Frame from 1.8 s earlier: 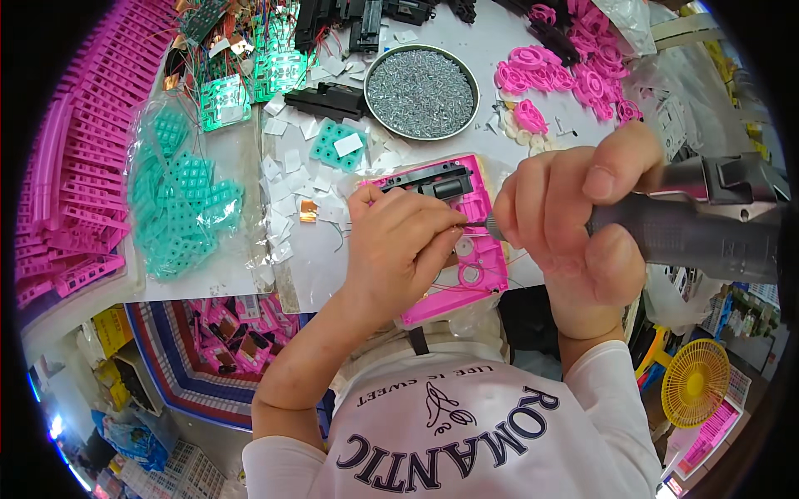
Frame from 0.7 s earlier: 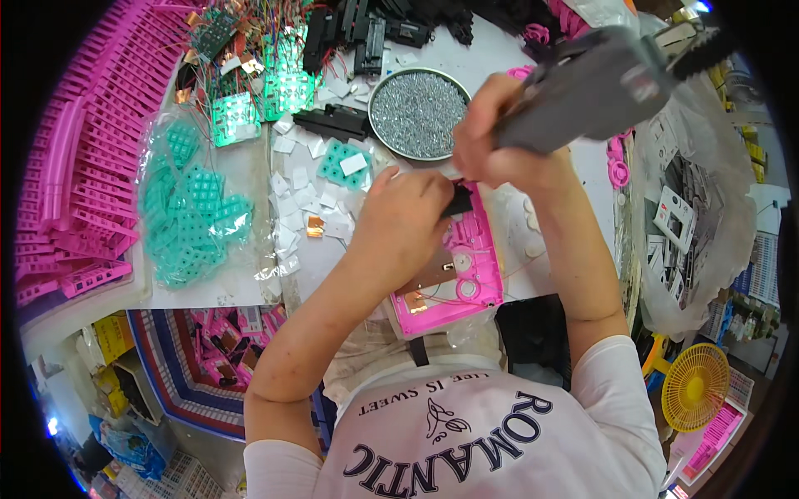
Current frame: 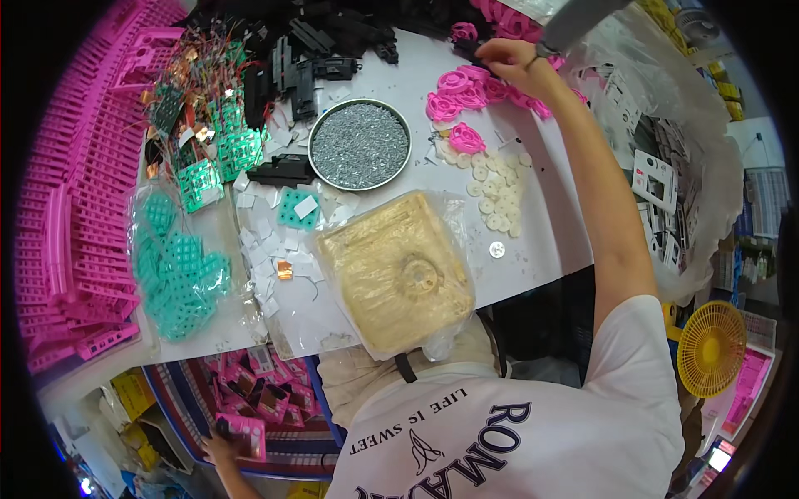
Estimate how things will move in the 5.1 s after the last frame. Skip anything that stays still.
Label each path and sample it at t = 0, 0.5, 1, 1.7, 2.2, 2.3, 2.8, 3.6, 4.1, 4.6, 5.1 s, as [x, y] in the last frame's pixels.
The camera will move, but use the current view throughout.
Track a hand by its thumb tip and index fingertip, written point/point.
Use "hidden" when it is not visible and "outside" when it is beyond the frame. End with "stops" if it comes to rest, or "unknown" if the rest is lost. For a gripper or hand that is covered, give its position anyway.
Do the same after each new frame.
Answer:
pink plastic knob: hidden [488, 79] [431, 286] [422, 272] stops
pink toy panel frame: hidden hidden hidden hidden [48, 259] [60, 234] [69, 176] [360, 271] [364, 253] [378, 244] [333, 252]
white printed faceplate: hidden hidden hidden hidden hidden hidden hidden hidden [672, 158] [361, 247] [312, 273]
left hand: [236, 435]/[212, 424] [369, 380]/[363, 350] [426, 300]/[411, 278] [428, 343]/[422, 297] [121, 198]/[103, 186] [67, 214]/[51, 227] [93, 228]/[78, 213] [326, 297]/[270, 243] [338, 300]/[287, 245] [315, 334]/[332, 271] [327, 308]/[227, 271]
right hand: [488, 69]/[475, 55] [489, 74]/[483, 68] [444, 287]/[440, 258] [432, 266]/[433, 256] [441, 265]/[432, 255] [441, 266]/[434, 256] [444, 293]/[444, 236] [603, 152]/[608, 136] [662, 164]/[669, 157] [356, 355]/[337, 310] [368, 292]/[360, 223]

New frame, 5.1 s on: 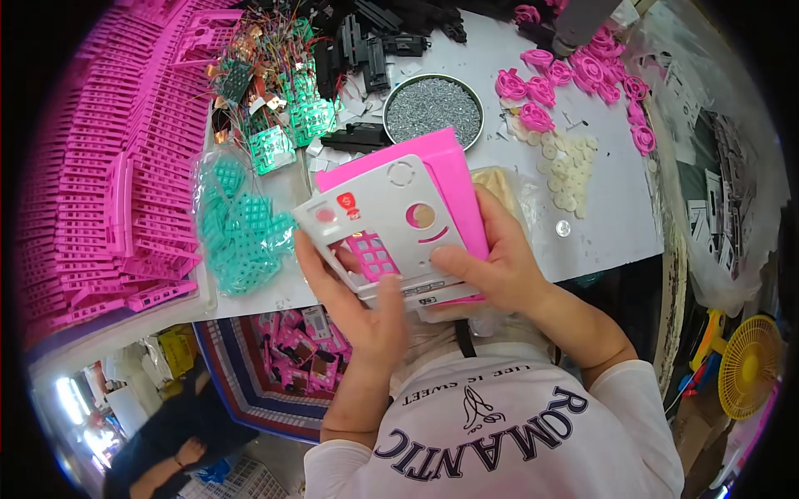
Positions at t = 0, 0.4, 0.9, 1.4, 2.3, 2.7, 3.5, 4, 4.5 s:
pink toy panel frame: [406, 212] [410, 219] [413, 222] [406, 227] [396, 216] [389, 215] [383, 225] [395, 224] [399, 224]
white printed faceplate: [383, 232] [407, 255] [407, 262] [399, 262] [383, 241] [378, 240] [369, 248] [391, 247] [396, 243]
left hand: [395, 268]/[297, 228] [418, 293]/[315, 234] [416, 291]/[325, 238] [421, 293]/[328, 241] [384, 262]/[303, 216] [388, 252]/[292, 221] [429, 289]/[300, 231] [296, 227]/[329, 203] [320, 256]/[356, 235]
right hand: [437, 252]/[432, 188] [465, 228]/[439, 196] [445, 257]/[433, 216] [439, 281]/[433, 221] [440, 306]/[426, 237] [444, 321]/[425, 236] [444, 326]/[421, 253] [466, 297]/[453, 240] [473, 292]/[463, 234]

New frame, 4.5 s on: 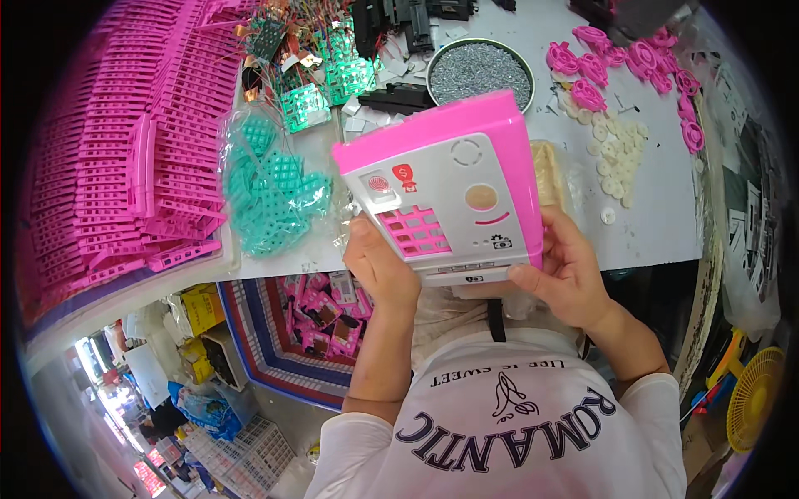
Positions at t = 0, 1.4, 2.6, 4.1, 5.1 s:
grey electric screwdriver: [639, 17] hidden hidden hidden [717, 293]
pink toy panel frame: [442, 190] [501, 213] stops
left hand: [353, 217]/[393, 198] [490, 277]/[507, 245] [478, 256]/[470, 227] [518, 124]/[501, 122] [527, 257]/[526, 239]
right hand: [514, 272]/[509, 208] [564, 217]/[555, 168] [536, 227]/[540, 219] unknown

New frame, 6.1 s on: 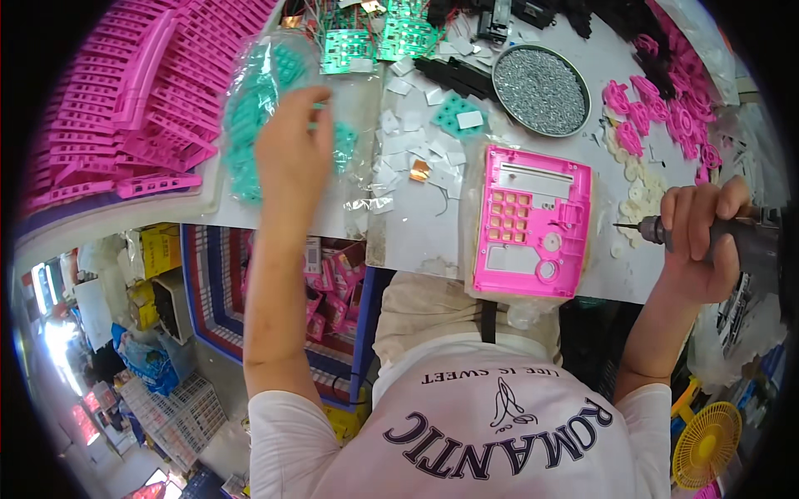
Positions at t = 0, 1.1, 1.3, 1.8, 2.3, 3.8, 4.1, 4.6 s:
grey electric screwdriver: [734, 240] hidden hidden hidden [743, 220] stops
teal rubber keypad: hidden [508, 232] [506, 220] [498, 219] [499, 220] [517, 215] stops
green and brown circuit board with wires: hidden hidden hidden hidden hidden [461, 159] [512, 190] [482, 231]
left hand: [363, 118]/[359, 110] [430, 229]/[447, 201] [424, 222]/[438, 196] [435, 163]/[449, 142] [395, 41]/[372, 36] [378, 171]/[430, 146] [313, 196]/[250, 158] [449, 249]/[480, 217]
right hand: [725, 250]/[722, 206] [521, 239]/[518, 213] [516, 216]/[517, 193] [496, 301]/[503, 216] [494, 303]/[501, 217] [535, 221]/[522, 200] [540, 178]/[520, 208] [488, 233]/[487, 303]

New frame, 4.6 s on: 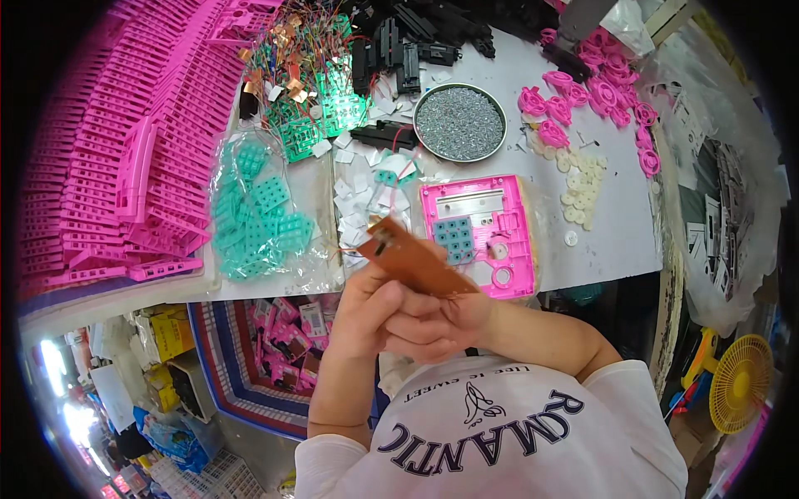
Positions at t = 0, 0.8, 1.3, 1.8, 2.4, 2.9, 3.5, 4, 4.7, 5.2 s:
green and brown circuit board with wires: [415, 259] [379, 263] [375, 269] [376, 270] [431, 340] [463, 374] [460, 243] [463, 240] [459, 242] [456, 243]
left hand: [390, 280]/[418, 250] [363, 266]/[362, 231] [365, 279]/[363, 241] [373, 274]/[376, 231] [449, 364]/[444, 345] [477, 378]/[484, 357] [452, 351]/[461, 304] [461, 318]/[453, 264] [445, 210]/[441, 193] [447, 119]/[434, 116]
right hand: [418, 260]/[432, 314] [461, 271]/[440, 250] [438, 272]/[438, 262] [444, 276]/[443, 268] [609, 362]/[604, 259] [496, 349]/[480, 310] [465, 229]/[447, 212] [478, 202]/[469, 172] [462, 306]/[463, 251] [460, 306]/[462, 253]

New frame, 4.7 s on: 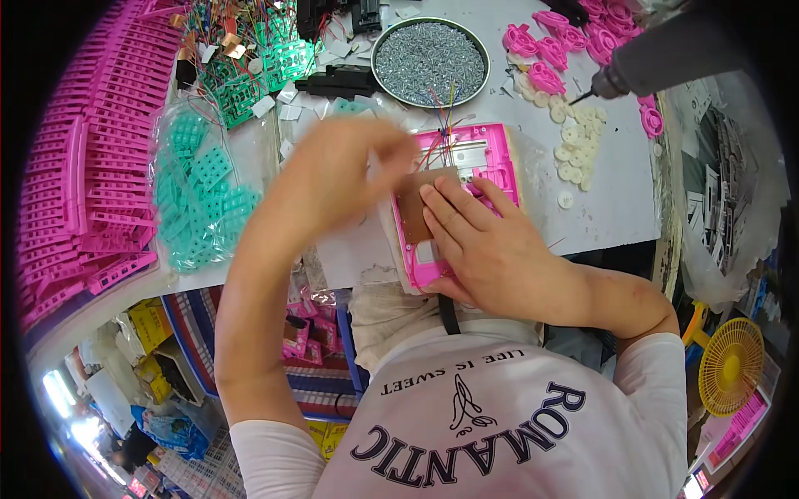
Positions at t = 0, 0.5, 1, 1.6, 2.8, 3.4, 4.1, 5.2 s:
grey electric screwdriver: [668, 54] [668, 54] [690, 124] [690, 274] [603, 179] [631, 230] [572, 244] [548, 179]
left hand: [410, 169]/[405, 148] [412, 60]/[395, 57] [410, 184]/[408, 176] [454, 264]/[450, 253] [438, 243]/[430, 241] [441, 226]/[437, 216] [420, 59]/[402, 63] [420, 242]/[400, 229]

